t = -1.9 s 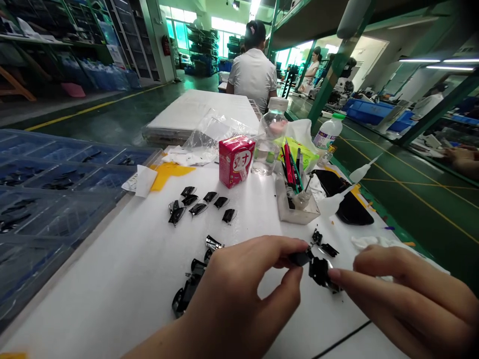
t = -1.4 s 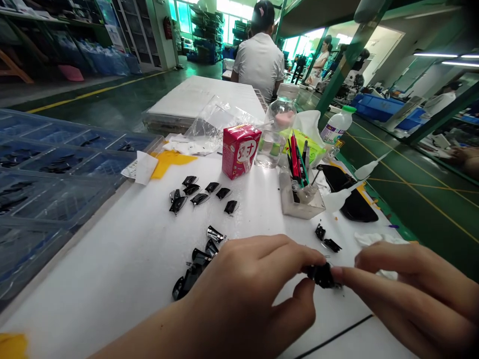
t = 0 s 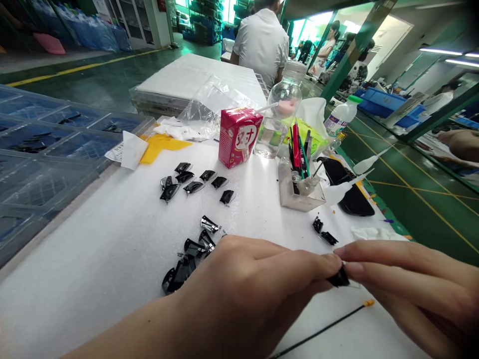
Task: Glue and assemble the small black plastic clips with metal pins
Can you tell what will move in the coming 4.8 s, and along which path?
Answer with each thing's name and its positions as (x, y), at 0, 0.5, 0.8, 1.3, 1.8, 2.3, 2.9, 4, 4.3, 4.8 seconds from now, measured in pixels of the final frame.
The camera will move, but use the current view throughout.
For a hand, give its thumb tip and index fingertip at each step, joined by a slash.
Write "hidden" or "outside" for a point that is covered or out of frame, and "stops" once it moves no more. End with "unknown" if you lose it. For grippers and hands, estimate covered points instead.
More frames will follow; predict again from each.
black plastic clip with wire loop: (339, 275) (343, 276) (347, 277) (324, 267) (323, 264) (321, 270) (324, 293) (324, 288) (317, 272) (316, 261)
left hand: (330, 290)/(345, 279) (338, 294)/(358, 291) (342, 298)/(373, 310) (323, 277)/(338, 283) (322, 281)/(330, 279) (330, 265)/(325, 281) (341, 298)/(320, 303) (339, 278)/(335, 306) (330, 264)/(321, 282) (320, 267)/(326, 268)

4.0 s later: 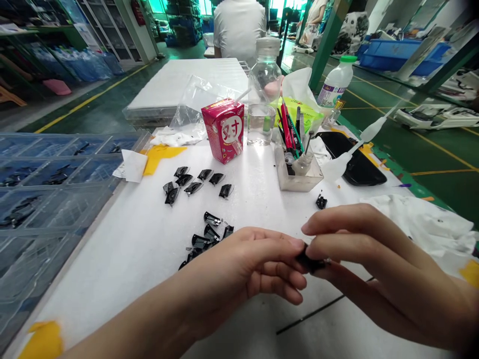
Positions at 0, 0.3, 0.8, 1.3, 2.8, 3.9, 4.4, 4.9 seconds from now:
black plastic clip with wire loop: (311, 259) (306, 246) (303, 236) (309, 244) (286, 221) (290, 224) (306, 243) (306, 246)
left hand: (323, 248)/(322, 274) (317, 236)/(310, 255) (306, 240)/(312, 241) (319, 251)/(318, 245) (314, 245)/(295, 227) (312, 247)/(305, 229) (322, 263)/(328, 286) (319, 263)/(324, 291)

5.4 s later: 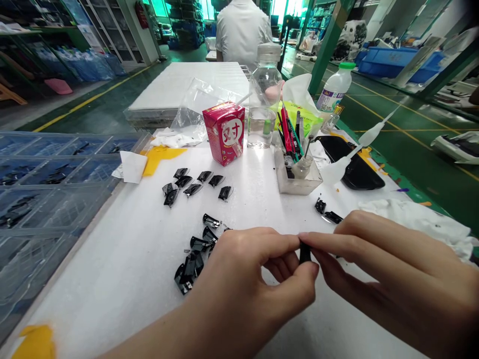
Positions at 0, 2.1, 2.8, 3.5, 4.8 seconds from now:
black plastic clip with wire loop: (305, 252) (301, 242) (299, 237) (302, 246) hidden
left hand: (312, 265)/(298, 298) (304, 246)/(310, 256) (301, 237)/(301, 236) (307, 249)/(321, 252) (201, 183)/(205, 191)
right hand: (323, 250)/(303, 244) (342, 281)/(348, 297) (308, 327)/(322, 338) (309, 253)/(318, 275) (300, 260)/(308, 272)

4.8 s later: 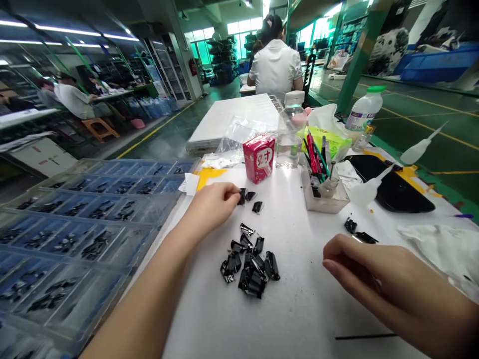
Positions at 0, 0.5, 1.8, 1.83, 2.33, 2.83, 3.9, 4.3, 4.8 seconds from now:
black plastic clip with metal pin: hidden hidden (322, 252) (322, 252) (326, 241) (320, 233) (330, 259) stops
white glue squeeze bottle: (364, 192) (364, 192) (364, 192) (364, 192) (364, 192) (364, 192) (426, 261) (423, 258) (421, 258)
left hand: (242, 195)/(244, 201) (232, 197)/(236, 204) (331, 244)/(325, 245) (331, 243)/(325, 245) (343, 267)/(338, 230) (337, 250)/(331, 231) (341, 273)/(337, 260) stops
right hand: (324, 263)/(333, 278) (321, 265)/(328, 280) (337, 259)/(339, 274) (337, 258)/(342, 275) (345, 243)/(337, 254) (383, 186)/(405, 178) (419, 263)/(377, 265) (420, 260)/(380, 269) (413, 257)/(375, 267)

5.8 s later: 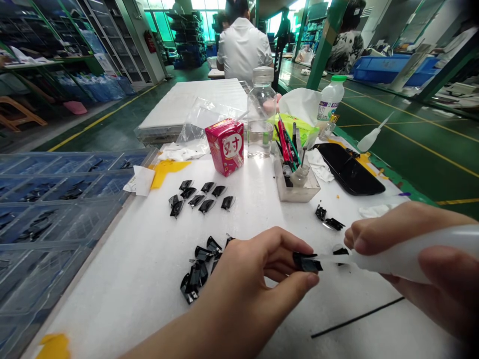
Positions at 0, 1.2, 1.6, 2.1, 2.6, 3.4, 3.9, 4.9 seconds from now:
black plastic clip with metal pin: (308, 262) (306, 259) (306, 259) (305, 259) (300, 251) (289, 237) (289, 234) (284, 229)
white glue squeeze bottle: (415, 257) (424, 255) (419, 255) (420, 251) (364, 207) (330, 179) stops
small black clip piece: (335, 224) (335, 224) (335, 224) (335, 224) (335, 224) (333, 224) (324, 231) (306, 246)
left hand: (320, 277)/(313, 261) (319, 274)/(311, 259) (320, 274)/(310, 260) (321, 272)/(311, 258) (317, 264)/(304, 253) (312, 243)/(296, 234) (307, 240)/(295, 232) (311, 234)/(292, 226)
right hand: (408, 264)/(359, 268) (431, 255)/(380, 249) (428, 251)/(373, 255) (390, 241)/(369, 260) unknown

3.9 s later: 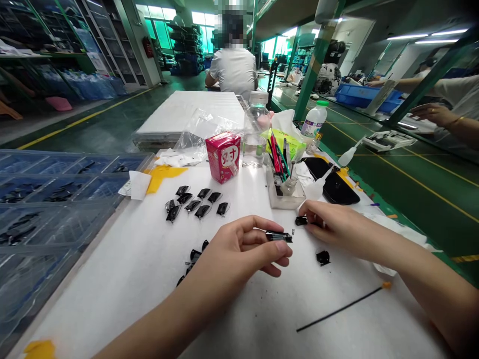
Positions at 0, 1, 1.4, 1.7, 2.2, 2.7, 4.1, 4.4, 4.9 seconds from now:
black plastic clip with metal pin: (279, 236) (275, 231) (267, 224) (266, 222) (263, 207) (261, 210) (270, 225) stops
small black clip piece: (309, 236) (294, 248) (293, 243) (289, 234) (294, 237) stops
small black clip piece: (301, 220) hidden hidden (292, 254) stops
thin metal pick tool: hidden hidden hidden hidden hidden hidden (332, 195) (308, 219) (310, 219)
left hand: (294, 240)/(285, 235) (298, 235)/(282, 229) (283, 227)/(272, 223) (282, 223)/(273, 220) (275, 210)/(269, 206) (272, 212)/(266, 208) (284, 224)/(277, 221) stops
right hand: (307, 226)/(302, 223) (290, 241)/(295, 248) (282, 229)/(283, 231) (286, 235)/(291, 235) (296, 236)/(273, 237) (314, 252)/(314, 242) (350, 168)/(372, 180) (303, 196)/(323, 210) (304, 196)/(325, 210)

